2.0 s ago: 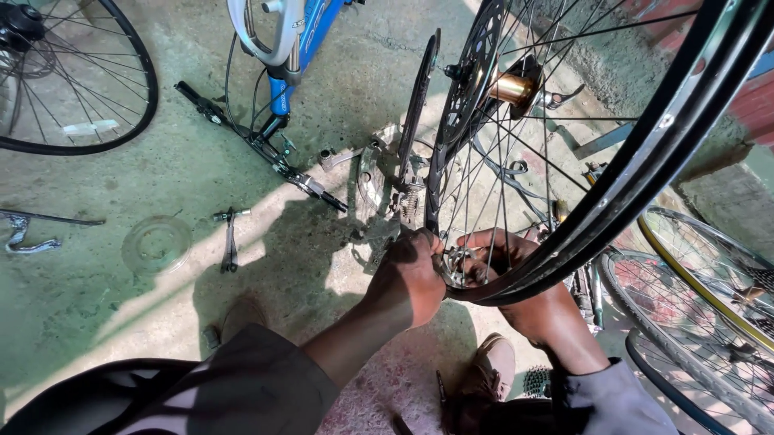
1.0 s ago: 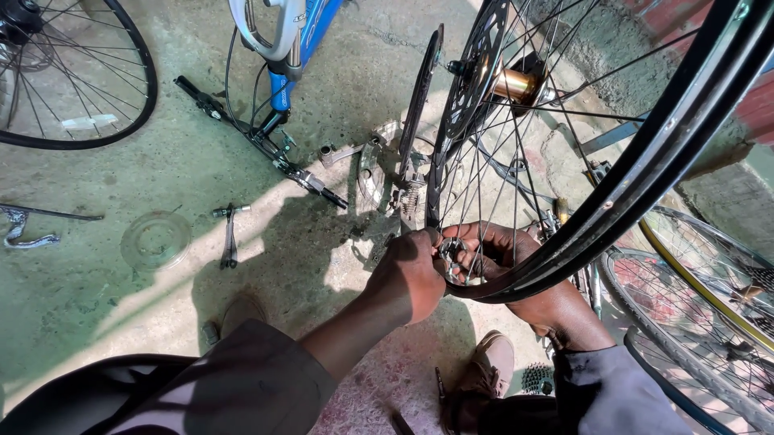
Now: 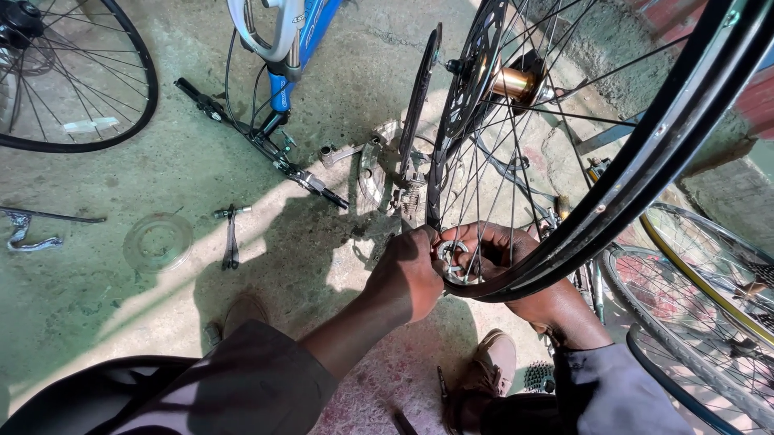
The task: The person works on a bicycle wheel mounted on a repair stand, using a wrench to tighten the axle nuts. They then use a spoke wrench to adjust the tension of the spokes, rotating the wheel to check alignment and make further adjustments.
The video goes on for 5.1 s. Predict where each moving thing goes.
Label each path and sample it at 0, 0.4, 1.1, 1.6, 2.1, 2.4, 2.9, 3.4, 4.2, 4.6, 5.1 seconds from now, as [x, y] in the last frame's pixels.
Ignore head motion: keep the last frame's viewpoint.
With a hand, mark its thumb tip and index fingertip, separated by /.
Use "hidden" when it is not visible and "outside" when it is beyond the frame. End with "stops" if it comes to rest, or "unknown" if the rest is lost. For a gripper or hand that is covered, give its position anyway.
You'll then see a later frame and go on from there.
small round silver spoke wrench: [452, 253] [452, 254] [452, 244] [459, 251] [469, 267] [494, 241] [459, 261] [462, 246] [453, 245] [452, 249] [456, 258]
left hand: [435, 265]/[432, 251] [433, 266]/[436, 249] [436, 264]/[446, 256] [437, 261]/[440, 253] [439, 254]/[445, 237] [439, 263]/[448, 250] [434, 263]/[436, 256] [437, 262]/[434, 254] [435, 260]/[428, 248] [438, 258]/[432, 250] [428, 258]/[434, 261]
right hand: [460, 253]/[449, 239] [463, 246]/[459, 233] [459, 247]/[460, 235] [445, 245]/[444, 233] [466, 266]/[454, 250] [496, 245]/[498, 230] [466, 256]/[467, 247] [467, 242]/[470, 232] [460, 244]/[460, 237] [460, 249]/[458, 238] [471, 257]/[452, 241]

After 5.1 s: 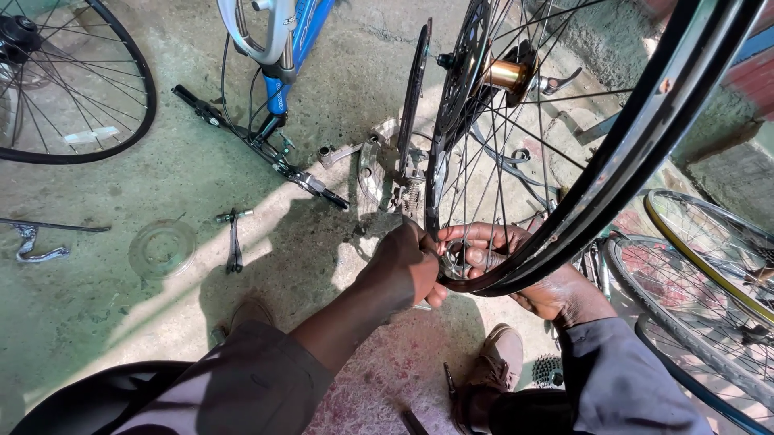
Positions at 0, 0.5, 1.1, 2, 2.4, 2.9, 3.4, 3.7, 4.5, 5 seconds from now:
small round silver spoke wrench: [455, 255] [458, 256] [454, 248] [448, 246] [457, 247] [454, 250] [452, 253] [478, 231] [449, 246] [447, 246]
left hand: [427, 256]/[434, 259] [431, 242]/[443, 244] [423, 259]/[438, 250] [430, 250]/[429, 243] [431, 261]/[443, 239] [423, 251]/[430, 245] [421, 243]/[428, 237] [429, 241]/[436, 234] [427, 247]/[434, 242] [425, 252]/[433, 241]
right hand: [470, 253]/[451, 237] [473, 253]/[458, 235] [458, 250]/[459, 240] [445, 255]/[450, 244] [469, 242]/[468, 229] [454, 244]/[457, 239] [452, 250]/[460, 245] [483, 223]/[483, 214] [455, 245]/[456, 238] [448, 243]/[456, 237]

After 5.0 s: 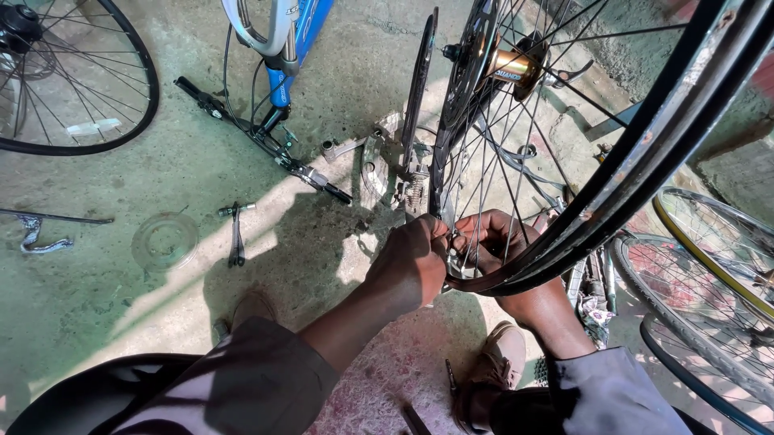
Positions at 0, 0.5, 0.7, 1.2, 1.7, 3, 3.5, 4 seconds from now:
black bicycle wheel with gold hub: [512, 66] [527, 61] [523, 65] [520, 66] [518, 68] stops
small round silver spoke wrench: [455, 240] [462, 236] [464, 239] [484, 228] [462, 233] [459, 233] [458, 233] [452, 241]
left hand: [432, 247]/[440, 235] [447, 240]/[448, 238] [440, 229]/[448, 223] [436, 235]/[458, 230] [441, 230]/[458, 231] [432, 269]/[435, 247] [435, 256]/[432, 242] [439, 257]/[432, 242]
right hand: [455, 238]/[463, 231] [464, 234]/[466, 226] [473, 232]/[475, 221] [488, 225]/[489, 210] [489, 238]/[475, 229] [470, 237]/[477, 221] [467, 241]/[467, 224] [462, 239]/[461, 228]

